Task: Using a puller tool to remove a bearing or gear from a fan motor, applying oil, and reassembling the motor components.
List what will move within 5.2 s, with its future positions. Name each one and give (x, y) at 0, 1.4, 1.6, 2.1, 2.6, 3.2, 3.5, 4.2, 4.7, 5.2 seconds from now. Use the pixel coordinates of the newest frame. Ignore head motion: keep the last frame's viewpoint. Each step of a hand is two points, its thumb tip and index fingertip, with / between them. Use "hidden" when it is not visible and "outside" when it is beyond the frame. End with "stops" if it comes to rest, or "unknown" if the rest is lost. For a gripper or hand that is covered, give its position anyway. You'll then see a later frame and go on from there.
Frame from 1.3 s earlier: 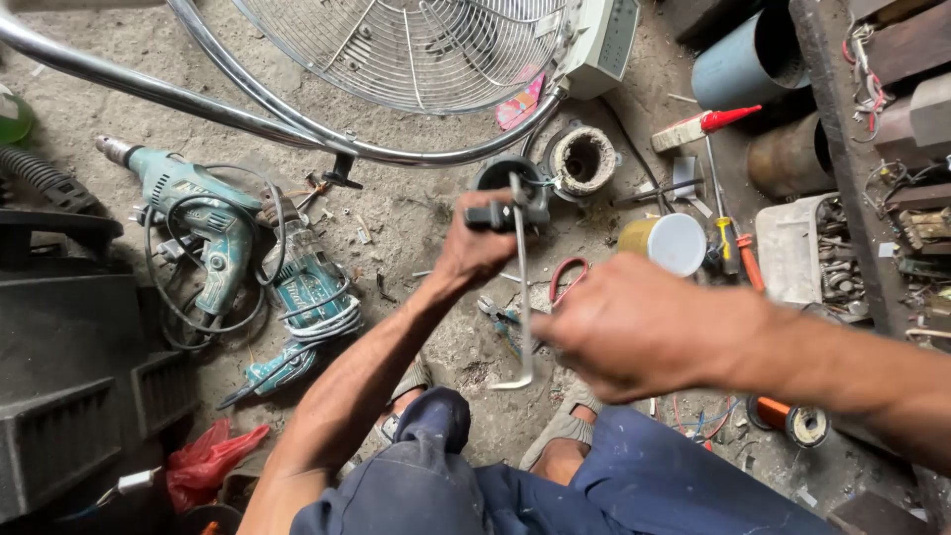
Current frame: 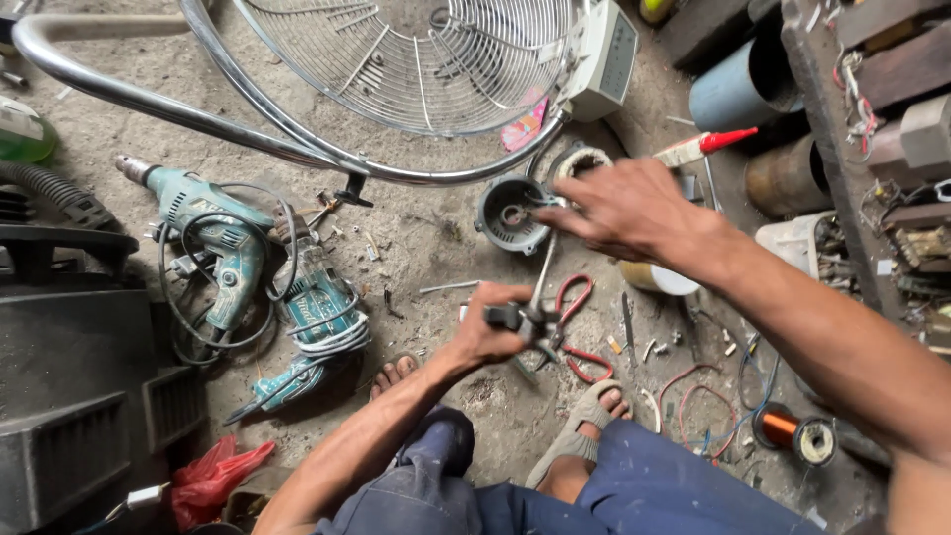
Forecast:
black metal bearing puller: (520, 321) (521, 281) (503, 281) (477, 300) (464, 283) (441, 280) (433, 279) (427, 277) (442, 285) (432, 288)
L-shaped steel socket wrench: (545, 267) (583, 285) (585, 294) (589, 258) (547, 327) (560, 323) stops
left hand: (546, 341)/(538, 326) (551, 304)/(539, 293) (530, 308)/(522, 301) (507, 295)/(495, 296) (483, 250)/(475, 264) (472, 261)/(463, 265) (464, 263)/(454, 266) (458, 259)/(449, 256) (472, 266)/(460, 281) (455, 267)/(454, 276)
right hand: (547, 218)/(580, 208) (588, 284)/(531, 262) (572, 258)/(553, 244) (610, 268)/(601, 256) (576, 324)/(555, 309) (517, 212)/(521, 218) (526, 219)/(525, 228) (621, 279)/(612, 256) (536, 234)/(545, 242) (523, 259)/(544, 248)

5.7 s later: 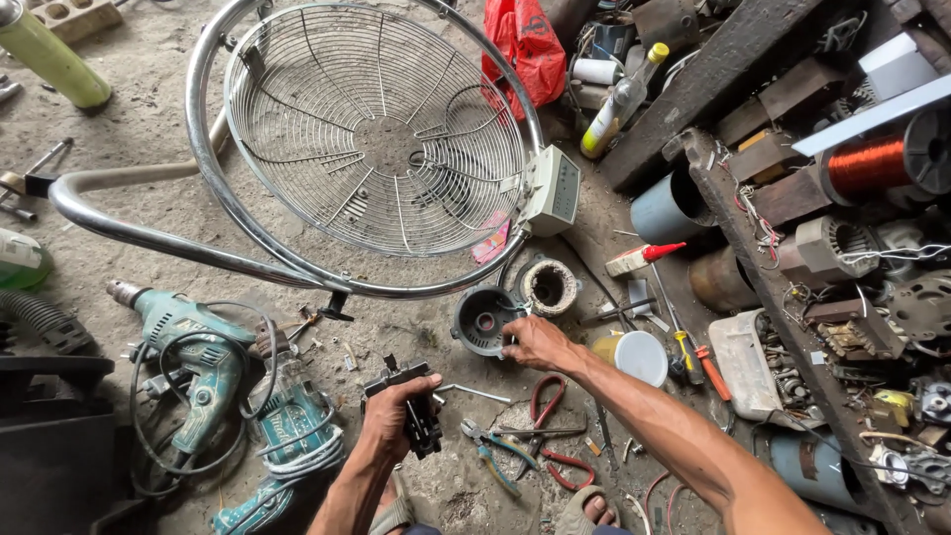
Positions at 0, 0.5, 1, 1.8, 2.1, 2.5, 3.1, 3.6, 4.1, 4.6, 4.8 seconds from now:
black metal bearing puller: (412, 404) (392, 391) (393, 386) (436, 378) (439, 385) (443, 399) (458, 428) (438, 390) (496, 440) (501, 443) (501, 450)
L-shaped steel socket wrench: (538, 432) (538, 432) (538, 432) (538, 442) (545, 398) (521, 403) (511, 393) (499, 388) (520, 420) (476, 349) (464, 379)
left hand: (433, 381)/(434, 386) (410, 354)/(408, 371) (375, 339)/(384, 355) (410, 325)/(426, 342) (434, 337)/(440, 362) (480, 390)/(467, 394) (501, 424)/(487, 413) (455, 379)/(440, 380) (472, 382)/(474, 400) (470, 380)/(490, 402) (454, 371)/(486, 388)
right hand: (508, 346)/(510, 334) (558, 380)/(538, 361) (575, 448)/(562, 425) (568, 450)/(544, 454) (558, 398)/(524, 380) (517, 385)/(506, 402) (500, 398)/(505, 422) (494, 388)/(508, 403) (528, 376)/(491, 345) (447, 390)/(462, 273) (422, 422)/(431, 294)

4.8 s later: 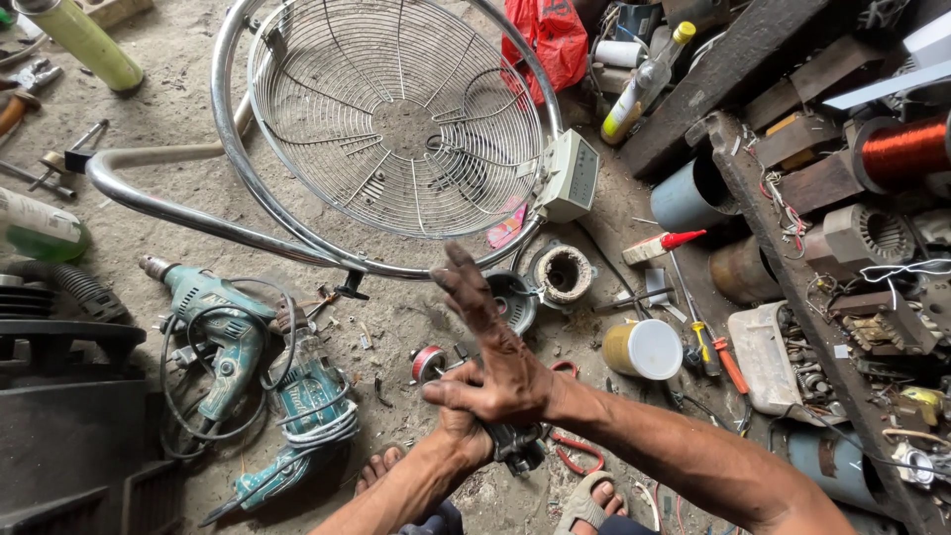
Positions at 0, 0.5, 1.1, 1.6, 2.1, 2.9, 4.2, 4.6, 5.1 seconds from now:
black metal bearing puller: (507, 431) (443, 362) (432, 356) (428, 355) (475, 397) (463, 377) stops
L-shaped steel socket wrench: (468, 357) (514, 443) (482, 352) (483, 343) (546, 311) (555, 451) (558, 439) stops
left hand: (462, 352)/(494, 370) (431, 330)/(429, 329) (409, 320)/(409, 333) (416, 336)/(408, 342) (446, 346)/(453, 359) (472, 333)/(489, 348) (446, 325)/(490, 338) stops
right hand: (425, 396)/(436, 269) (467, 408)/(459, 349) (490, 354)/(479, 341) (487, 336)/(481, 342) (486, 362)/(507, 378) (522, 399)/(526, 411) (512, 379)/(519, 394) (507, 375)/(511, 388) (513, 373)/(515, 388)

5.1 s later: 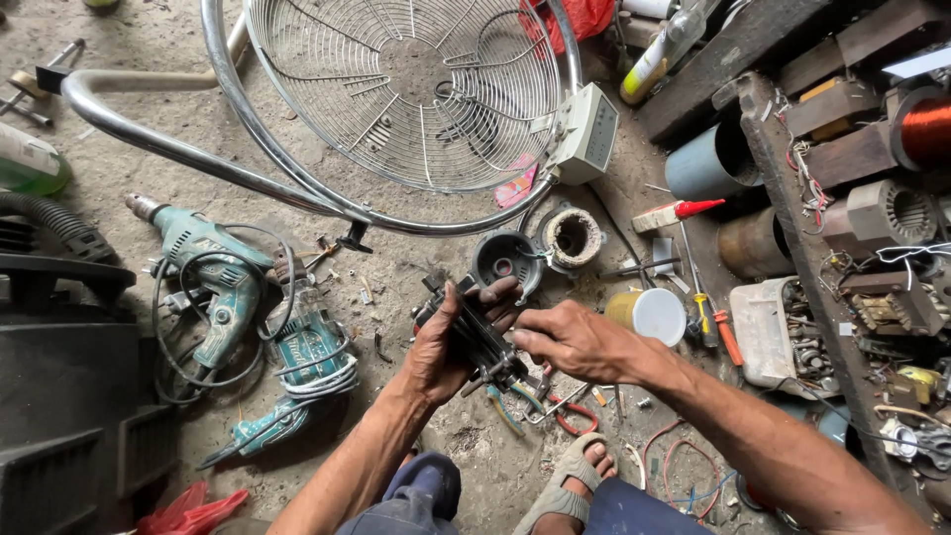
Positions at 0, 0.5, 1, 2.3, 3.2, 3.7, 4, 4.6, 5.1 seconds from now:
black metal bearing puller: (475, 334) (474, 332) (470, 327) (466, 317) (478, 334) (472, 330) (480, 334) (509, 349) (509, 353)
left hand: (453, 282)/(499, 298) (451, 282)/(495, 297) (445, 273)/(490, 286) (445, 269)/(495, 259) (453, 279)/(502, 269) (451, 285)/(496, 275) (492, 306)/(519, 300) (534, 367)/(530, 347) (538, 366)/(533, 361)
right hand: (522, 335)/(522, 351) (529, 337)/(511, 334) (518, 348)/(521, 361) (513, 347)/(511, 331) (509, 331)/(523, 332) (527, 334)/(528, 335) (547, 312)/(524, 303) (522, 345)/(527, 330) (524, 346)/(530, 329)

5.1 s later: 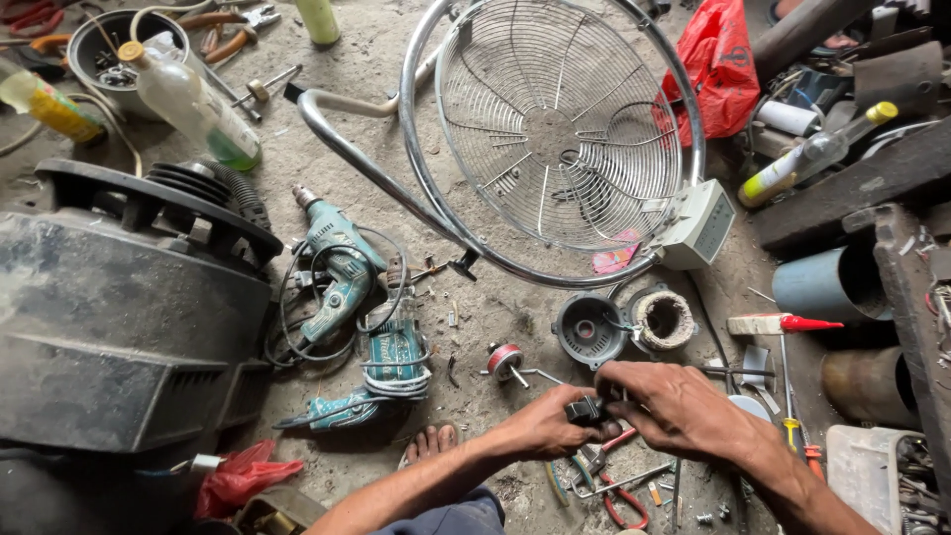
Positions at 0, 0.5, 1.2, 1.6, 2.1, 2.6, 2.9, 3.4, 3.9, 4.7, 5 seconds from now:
black metal bearing puller: (587, 410) (584, 409) (581, 407) (579, 410) (573, 404) (568, 398) (569, 402) (565, 402) (479, 360) (473, 324) (459, 341)
small round metal bearing: hidden hidden hidden hidden hidden hidden hidden hidden (512, 438) (534, 419) (541, 412)
left hand: (616, 431)/(609, 426) (614, 428)/(608, 410) (612, 424)/(607, 418) (608, 428)/(604, 426) (604, 428)/(598, 428) (609, 432)/(578, 427) (606, 434)/(574, 428) (605, 429)/(576, 427) (504, 366)/(491, 343) (480, 339)/(470, 319) (535, 355)/(528, 351)
right hand: (604, 407)/(613, 393) (601, 404)/(605, 380) (591, 399)/(624, 386) (597, 401)/(624, 397) (591, 403)/(619, 392) (591, 401)/(591, 371) (594, 401)/(606, 392) (587, 399)/(609, 390) (634, 412)/(648, 406) (558, 463)/(518, 425) (542, 424)/(530, 412)

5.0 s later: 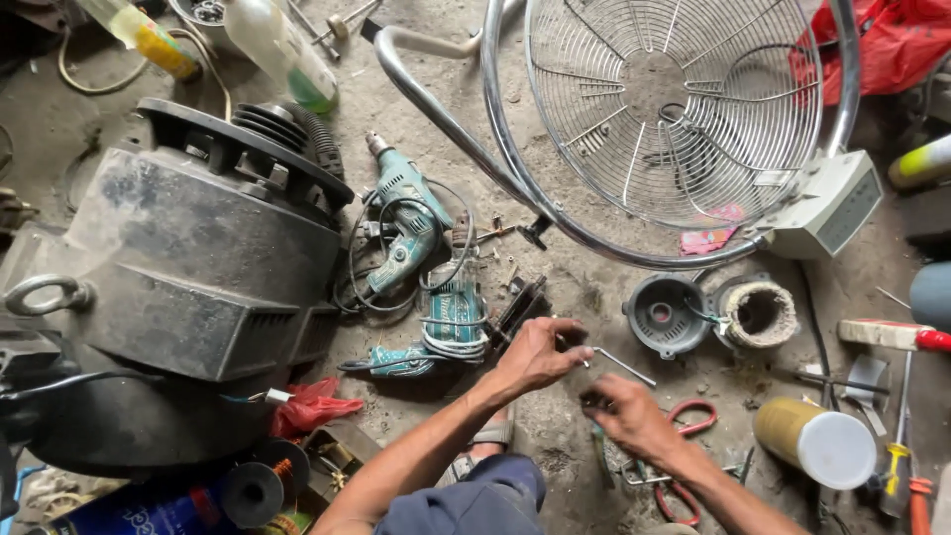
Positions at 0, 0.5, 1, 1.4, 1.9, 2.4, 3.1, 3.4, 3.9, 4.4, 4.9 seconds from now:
small round metal bearing: (594, 400) (655, 354) (660, 361) (653, 356) (664, 358) (668, 360) (664, 372) (663, 370) (665, 374) (669, 365) (670, 368)
left hand: (596, 345)/(589, 337) (649, 351)/(645, 327) (659, 357)/(646, 344) (652, 345)/(662, 356) (644, 339)/(654, 367) (648, 354)/(659, 364) (648, 368)/(659, 378) (660, 367)/(658, 367) (662, 374)/(645, 337) (651, 368)/(660, 328) (655, 371)/(664, 326)
right hand: (593, 410)/(582, 396) (646, 349)/(668, 320) (653, 352)/(666, 337) (650, 356)/(670, 345) (660, 373)/(685, 339) (655, 363)/(678, 337) (657, 376)/(686, 349) (662, 363)/(665, 349) (660, 367)/(663, 347) (659, 368)/(675, 349) (661, 371)/(672, 349)

